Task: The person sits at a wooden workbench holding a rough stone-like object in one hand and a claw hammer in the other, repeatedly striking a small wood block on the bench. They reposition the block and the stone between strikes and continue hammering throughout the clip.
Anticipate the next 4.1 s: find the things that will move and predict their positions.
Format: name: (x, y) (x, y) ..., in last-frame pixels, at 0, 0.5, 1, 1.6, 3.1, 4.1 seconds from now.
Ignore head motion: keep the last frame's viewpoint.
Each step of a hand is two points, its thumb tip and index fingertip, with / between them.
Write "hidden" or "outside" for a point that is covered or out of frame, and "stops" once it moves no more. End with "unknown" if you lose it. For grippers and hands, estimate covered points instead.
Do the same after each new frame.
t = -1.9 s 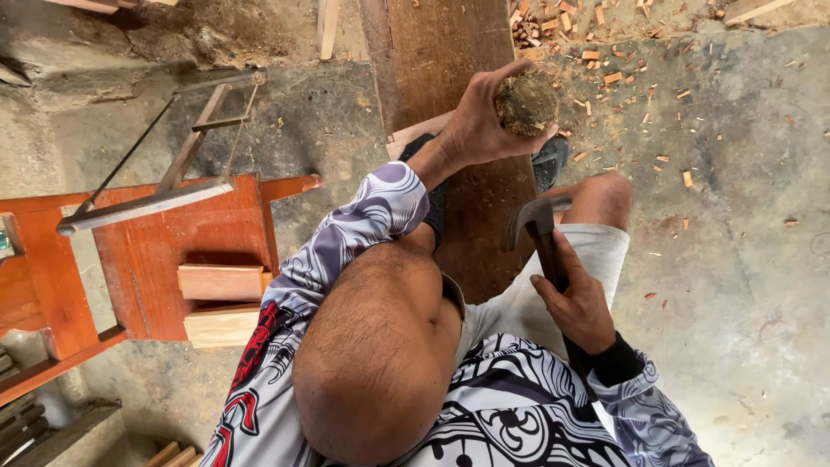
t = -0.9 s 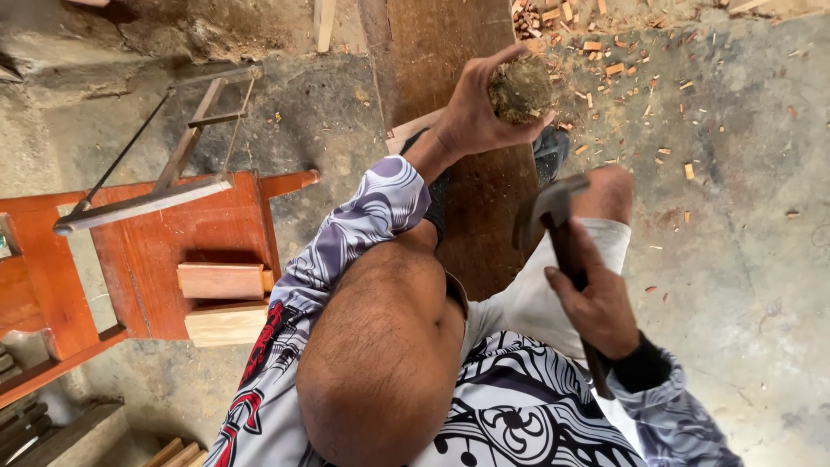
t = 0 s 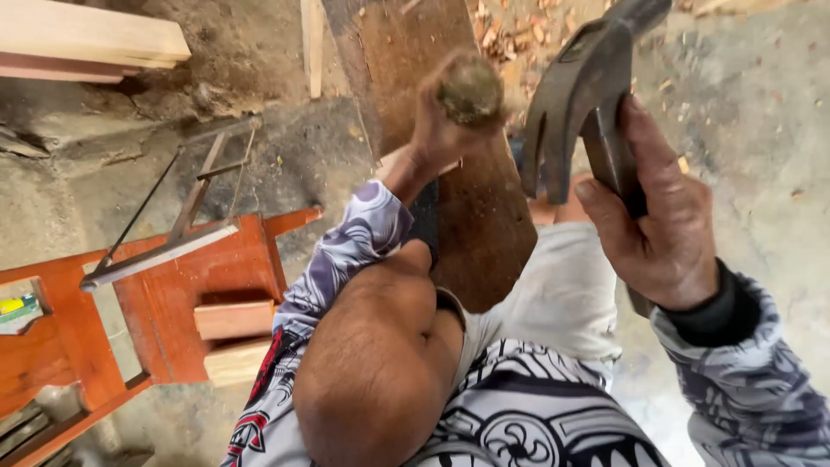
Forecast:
claw hammer: (612, 156) (495, 247) (507, 263) stops
chisel with a worn round wooden handle: (469, 91) (373, 167) (373, 188) (356, 150) (457, 61) (459, 60)
small notched wood block: (399, 161) (399, 161) (422, 146) (436, 153) stops
left hand: (510, 113)/(497, 75) (395, 178)/(386, 154) (395, 189)/(385, 171) (387, 152)/(373, 148) (489, 83)/(472, 35) (489, 86)/(471, 25)
right hand: (573, 188)/(601, 118) (494, 242)/(500, 223) (471, 145)/(448, 134) (461, 147)/(465, 145) (455, 139)/(451, 139) (447, 146)/(445, 143)

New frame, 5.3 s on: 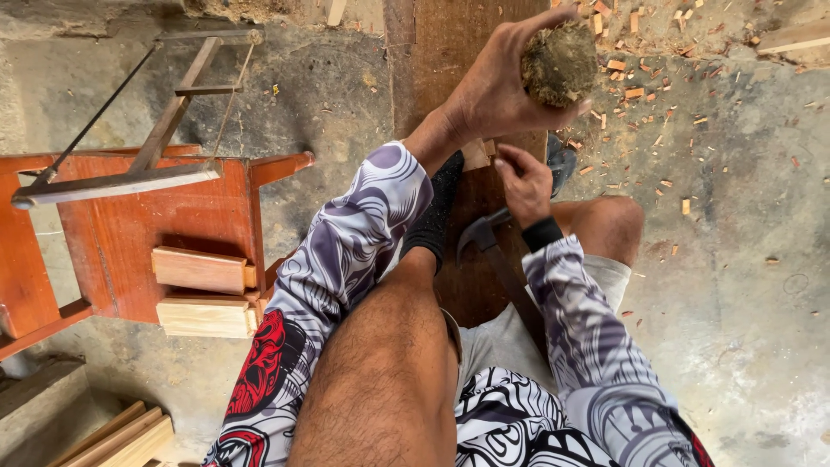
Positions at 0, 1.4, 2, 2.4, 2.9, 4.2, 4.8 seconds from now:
claw hammer: (506, 275) (524, 272) (534, 284) (531, 281) (614, 254) (663, 63) (598, 261)
chisel with a worn round wooden handle: (558, 66) (562, 81) (562, 70) (559, 73) (556, 78) (541, 56) (538, 1)
left hand: (584, 107)/(586, 3) (578, 124)/(585, 23) (578, 117)/(572, 15) (575, 119)/(568, 18) (577, 125)/(580, 26) (558, 97)/(568, 82) outside
right hand: (498, 161)/(500, 150) (517, 301)/(528, 253) (525, 307)/(545, 262) (522, 310)/(540, 262) (595, 286)/(658, 228) (649, 165)/(709, 75) (590, 275)/(636, 233)

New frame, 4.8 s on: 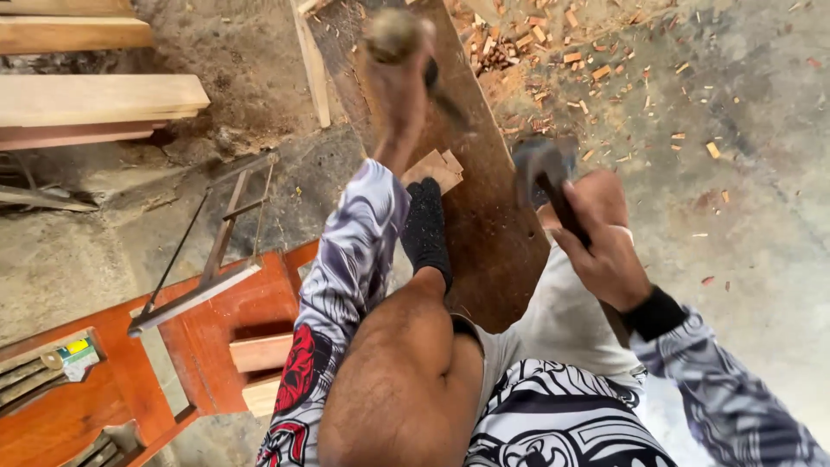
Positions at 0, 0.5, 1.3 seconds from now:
claw hammer: (571, 221) (587, 263) (589, 261)
chisel with a worn round wooden handle: (412, 58) (421, 83) (428, 95)
left hand: (433, 38)/(415, 24) (442, 55)/(439, 50) (453, 71)/(442, 58)
right hand: (555, 233)/(567, 181) (581, 280)/(589, 239) (579, 274)/(588, 235)

